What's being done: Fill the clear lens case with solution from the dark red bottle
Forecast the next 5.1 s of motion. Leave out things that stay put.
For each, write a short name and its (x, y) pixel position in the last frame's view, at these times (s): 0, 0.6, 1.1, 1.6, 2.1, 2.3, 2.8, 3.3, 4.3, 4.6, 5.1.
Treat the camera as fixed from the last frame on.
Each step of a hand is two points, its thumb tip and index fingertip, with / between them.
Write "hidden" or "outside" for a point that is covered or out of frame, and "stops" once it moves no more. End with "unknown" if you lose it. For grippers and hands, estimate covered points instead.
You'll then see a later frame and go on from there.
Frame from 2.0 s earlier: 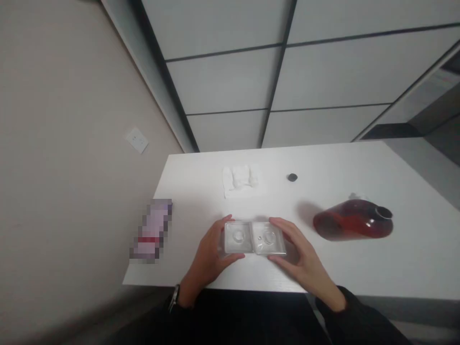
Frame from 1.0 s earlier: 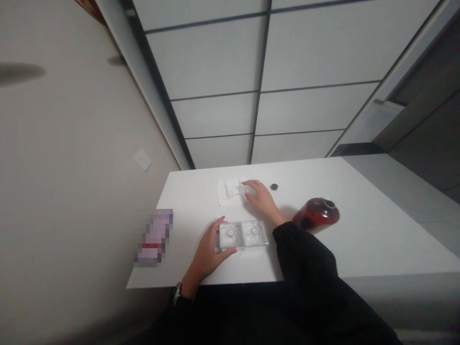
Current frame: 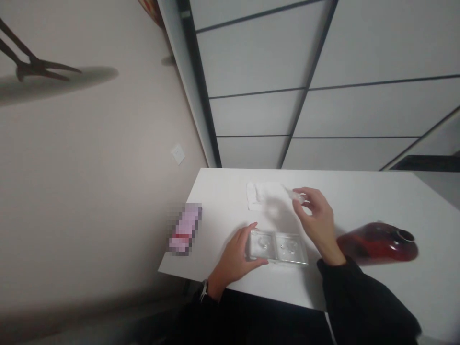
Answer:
white round-topped stopper: (296, 196) (320, 236) (299, 240) (299, 242) (299, 243) (299, 242) (298, 243) (300, 242) (305, 242) (305, 241) (304, 246)
white round-topped stopper: (259, 196) (259, 196) (259, 196) (259, 196) (259, 196) (259, 196) (259, 196) (259, 196) (261, 196) (265, 194) (257, 230)
left hand: (265, 262)/(257, 225) (262, 257)/(255, 224) (261, 256)/(254, 224) (221, 223)/(216, 206) (190, 215)/(181, 207) (205, 215)/(203, 206) (288, 248)/(294, 229) (270, 233)/(276, 219) (253, 195)/(266, 195) (264, 196)/(268, 193) (262, 235)/(258, 225)
right hand: (292, 200)/(292, 193) (301, 235)/(295, 234) (286, 246)/(283, 236) (287, 247)/(282, 237) (286, 247)/(283, 237) (286, 247)/(282, 237) (286, 249)/(295, 240) (284, 250)/(293, 241) (288, 243)/(294, 242) (287, 242)/(288, 240) (287, 242)/(291, 242)

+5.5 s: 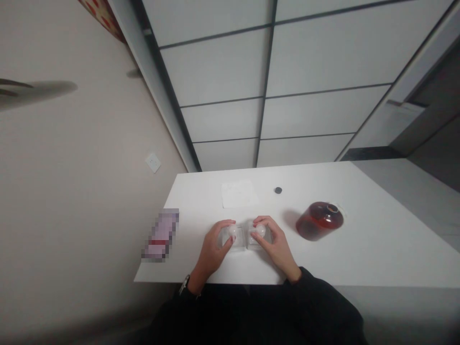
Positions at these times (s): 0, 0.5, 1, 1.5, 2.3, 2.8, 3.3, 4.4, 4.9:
clear square container: (236, 239) (236, 236) (234, 235) (234, 236) (235, 236) (233, 236) (235, 236) (234, 236) (228, 218)
clear square container: (259, 237) (258, 235) (259, 235) (257, 235) (258, 237) (256, 237) (257, 238) (256, 235) (245, 216)
white round-topped stopper: (260, 230) (260, 230) (260, 230) (260, 230) (260, 232) (258, 233) (258, 233) (256, 231) (244, 208)
white round-topped stopper: (232, 231) (233, 232) (234, 231) (234, 232) (233, 233) (231, 231) (233, 234) (232, 232) (225, 208)
left hand: (233, 235)/(234, 225) (237, 235)/(237, 227) (239, 242)/(232, 224) (240, 242)/(238, 226) (234, 236)/(235, 229) (233, 236)/(233, 227) (233, 236)/(237, 230) (236, 236)/(234, 229) (227, 210)/(222, 201)
right hand: (251, 230)/(256, 229) (251, 230)/(255, 230) (250, 230)/(254, 229) (250, 231)/(251, 227) (251, 234)/(250, 231) (249, 235)/(250, 230) (249, 234)/(250, 229) (250, 233)/(252, 232) (239, 211)/(242, 207)

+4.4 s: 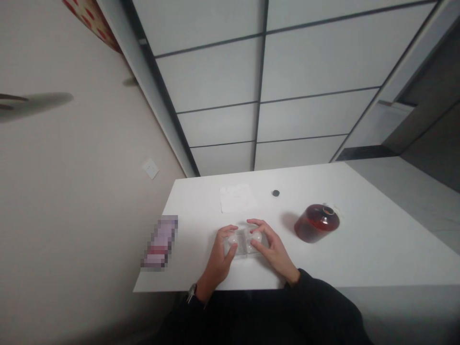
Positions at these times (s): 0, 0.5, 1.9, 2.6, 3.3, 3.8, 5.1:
clear square container: (234, 243) (228, 224) (226, 218) stops
clear square container: (257, 241) (245, 223) (247, 219) stops
white round-topped stopper: (257, 237) (244, 214) stops
white round-topped stopper: (232, 239) (225, 215) stops
dark red bottle: (317, 222) (317, 222) (272, 210) stops
small black bottle cap: (276, 193) (276, 193) hidden (284, 180) (273, 196) stops
left hand: (236, 243)/(235, 236) (227, 216)/(222, 208) (231, 221)/(215, 201) (231, 220)/(217, 201) stops
right hand: (250, 240)/(253, 238) (239, 218)/(241, 214) (267, 213)/(274, 194) (282, 183)/(282, 179) (269, 200)/(273, 197) (270, 199)/(274, 191) (271, 197)/(262, 198)

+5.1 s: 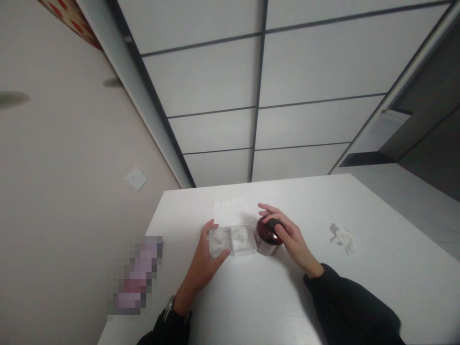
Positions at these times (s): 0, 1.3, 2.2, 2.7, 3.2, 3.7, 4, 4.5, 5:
clear square container: (220, 241) (220, 247) (220, 250) (220, 248) (219, 253) (222, 250) stops
white round-topped stopper: (218, 237) (216, 240) hidden hidden hidden hidden (215, 235) (221, 214) (223, 205)
left hand: (225, 248)/(213, 223) (231, 255)/(218, 230) (231, 257)/(219, 230) (232, 257)/(220, 231) (232, 256)/(221, 235) (232, 256)/(219, 234) (232, 257)/(219, 232) (233, 258)/(219, 232) (233, 264)/(220, 236)
right hand: (273, 225)/(262, 225) (216, 250)/(218, 235) (211, 247)/(213, 235) (218, 251)/(207, 241) (217, 243)/(211, 242) (221, 245)/(210, 242) (220, 239)/(212, 238) (220, 221)/(217, 216) (222, 206)/(227, 205)

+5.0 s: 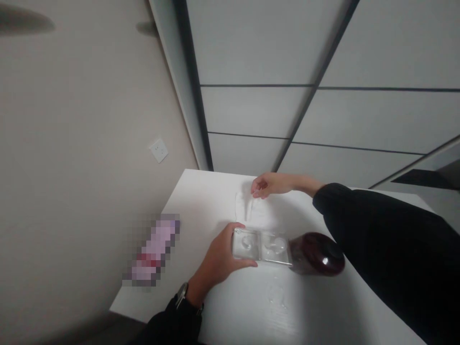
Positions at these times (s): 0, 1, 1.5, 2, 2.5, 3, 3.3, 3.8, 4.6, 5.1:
clear square container: (246, 245) (244, 241) (246, 240) (243, 241) (240, 242) (235, 257) stops
clear square container: (275, 248) (275, 248) (275, 248) (275, 248) (275, 248) (272, 253) (270, 265) (271, 273) stops
white round-topped stopper: (277, 245) (277, 245) (277, 245) (277, 245) (277, 245) (276, 255) (275, 260) (274, 270) (277, 270) (280, 269)
white round-topped stopper: (252, 198) (242, 202) stops
dark red bottle: (317, 254) (317, 254) (317, 254) (317, 254) (317, 254) (307, 248) (323, 249) stops
small black bottle cap: (328, 255) (328, 255) (328, 255) (328, 255) (328, 255) (317, 237) (339, 238) stops
left hand: (255, 266)/(243, 231) (252, 260)/(243, 228) (271, 260)/(278, 235) (277, 261)/(287, 242) (248, 275)/(256, 227) (283, 263)/(290, 239) (281, 273)/(288, 260) (278, 278)/(283, 269) (275, 300)/(323, 276) (285, 279)/(291, 268)
right hand: (252, 200)/(254, 198) (278, 222)/(275, 226) (366, 290)/(344, 282) (290, 303)/(287, 288) (294, 298)/(297, 278) (301, 259)/(333, 230) (336, 283)/(378, 272) (268, 290)/(276, 257) stops

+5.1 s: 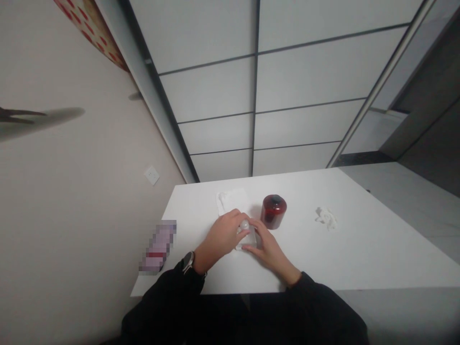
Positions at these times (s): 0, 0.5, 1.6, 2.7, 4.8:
white round-topped stopper: (244, 226) (239, 208) (234, 196) stops
dark red bottle: (273, 211) (273, 211) (273, 211) (273, 211) (289, 234)
left hand: (246, 229)/(250, 223) (241, 213)/(246, 204) (227, 200)/(226, 185) (242, 207)/(248, 189) (279, 222)/(281, 218)
right hand: (241, 246)/(245, 223) (242, 245)/(245, 222) (241, 246)/(244, 222) (277, 226)/(289, 212) (270, 236)/(272, 212)

